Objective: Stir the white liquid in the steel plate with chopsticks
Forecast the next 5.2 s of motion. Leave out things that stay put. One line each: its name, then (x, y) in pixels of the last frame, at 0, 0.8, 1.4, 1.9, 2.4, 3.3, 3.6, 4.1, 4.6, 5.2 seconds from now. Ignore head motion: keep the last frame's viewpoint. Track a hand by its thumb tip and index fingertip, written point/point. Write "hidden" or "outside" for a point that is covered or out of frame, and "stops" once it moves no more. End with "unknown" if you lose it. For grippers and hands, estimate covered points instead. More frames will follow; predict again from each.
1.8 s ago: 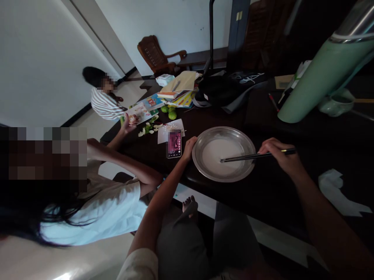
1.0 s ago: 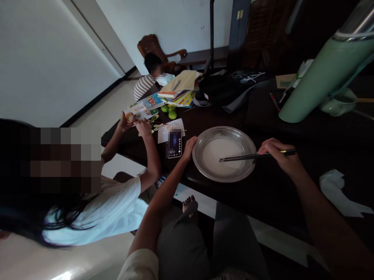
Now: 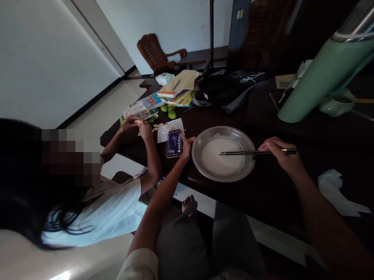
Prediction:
pair of black chopsticks: (258, 152) (264, 152) (248, 154) (255, 151) (265, 153) (255, 155) (264, 154) (251, 156) (251, 152) (258, 156)
left hand: (179, 131)/(192, 144) (180, 129)/(193, 144) (183, 128)/(193, 144) (198, 132)/(197, 144) stops
right hand: (265, 143)/(260, 153) (269, 140)/(264, 152) (256, 147)/(253, 154) (261, 143)/(257, 151) (270, 141)/(264, 153) (261, 145)/(257, 154) (268, 141)/(263, 153) (260, 146)/(255, 155) (259, 146)/(254, 152) (264, 144)/(260, 155)

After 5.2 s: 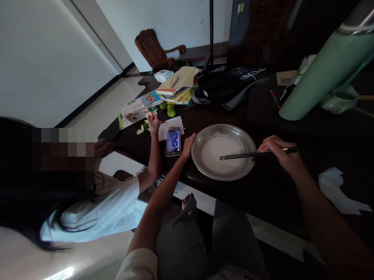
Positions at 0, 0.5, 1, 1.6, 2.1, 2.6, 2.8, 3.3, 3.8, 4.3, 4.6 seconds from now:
pair of black chopsticks: (258, 154) (251, 150) (265, 148) (253, 153) (252, 149) (264, 150) (250, 153) (254, 149) (264, 150) (250, 152) (265, 152)
right hand: (265, 141)/(260, 153) (259, 143)/(256, 150) (271, 138)/(265, 150) (260, 144)/(256, 152) (258, 144)/(255, 149) (268, 139)/(263, 150) (257, 145)/(254, 152) (259, 143)/(256, 150) (266, 139)/(262, 150) (259, 144)/(256, 151) (268, 139)/(264, 151)

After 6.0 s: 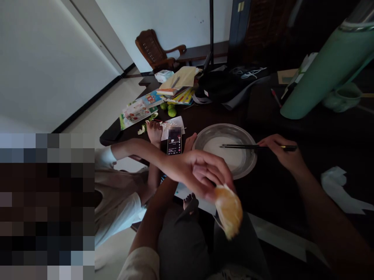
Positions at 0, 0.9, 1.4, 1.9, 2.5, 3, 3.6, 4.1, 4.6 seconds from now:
pair of black chopsticks: (259, 147) (259, 148) (261, 146) (266, 146) (251, 151) (261, 149) (258, 154) (253, 150) (264, 148)
left hand: (211, 201)/(222, 182) (258, 264)/(269, 224) outside/(255, 249) (224, 174)/(220, 178) (199, 130)/(196, 141) stops

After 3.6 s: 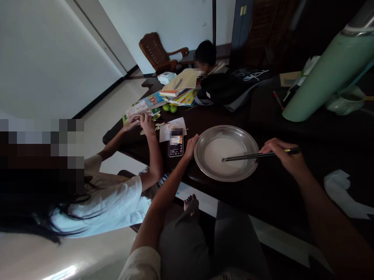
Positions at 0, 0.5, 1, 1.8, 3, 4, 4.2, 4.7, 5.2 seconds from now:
pair of black chopsticks: (261, 156) (255, 152) (266, 150) (266, 151) (263, 154) (265, 150) (255, 154) (261, 149) (270, 151)
right hand: (268, 143)/(263, 154) (263, 144)/(259, 151) (269, 140)/(265, 151) (269, 140)/(265, 151) (266, 142)/(263, 152) (268, 140)/(264, 151) (263, 144)/(260, 153) (268, 141)/(263, 149) (276, 139)/(269, 152)

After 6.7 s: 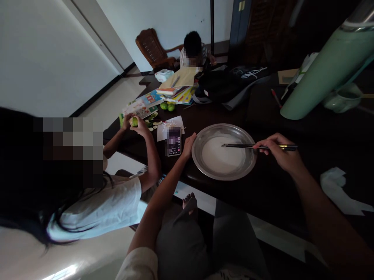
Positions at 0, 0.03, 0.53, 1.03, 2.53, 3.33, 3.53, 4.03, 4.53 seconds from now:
pair of black chopsticks: (260, 146) (264, 146) (268, 149) (257, 153) (259, 154) (256, 153) (266, 149) (265, 153) (252, 152)
right hand: (266, 139)/(268, 146) (269, 137)/(270, 145) (270, 137)/(266, 149) (264, 141)/(258, 150) (265, 143)/(262, 154) (264, 144)/(261, 154) (270, 139)/(265, 152) (268, 141)/(264, 153) (261, 145)/(259, 155)

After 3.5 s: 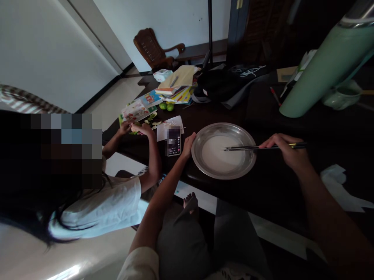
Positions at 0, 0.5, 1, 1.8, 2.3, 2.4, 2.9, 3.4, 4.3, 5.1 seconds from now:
pair of black chopsticks: (266, 147) (265, 151) (252, 151) (254, 149) (269, 148) (264, 152) (254, 150) (264, 146) (258, 152) (254, 150)
right hand: (270, 137)/(266, 150) (268, 139)/(264, 151) (261, 143)/(260, 153) (261, 142)/(259, 152) (270, 137)/(267, 149) (268, 139)/(266, 152) (263, 141)/(261, 151) (267, 137)/(263, 149) (265, 140)/(262, 152) (261, 142)/(260, 151)

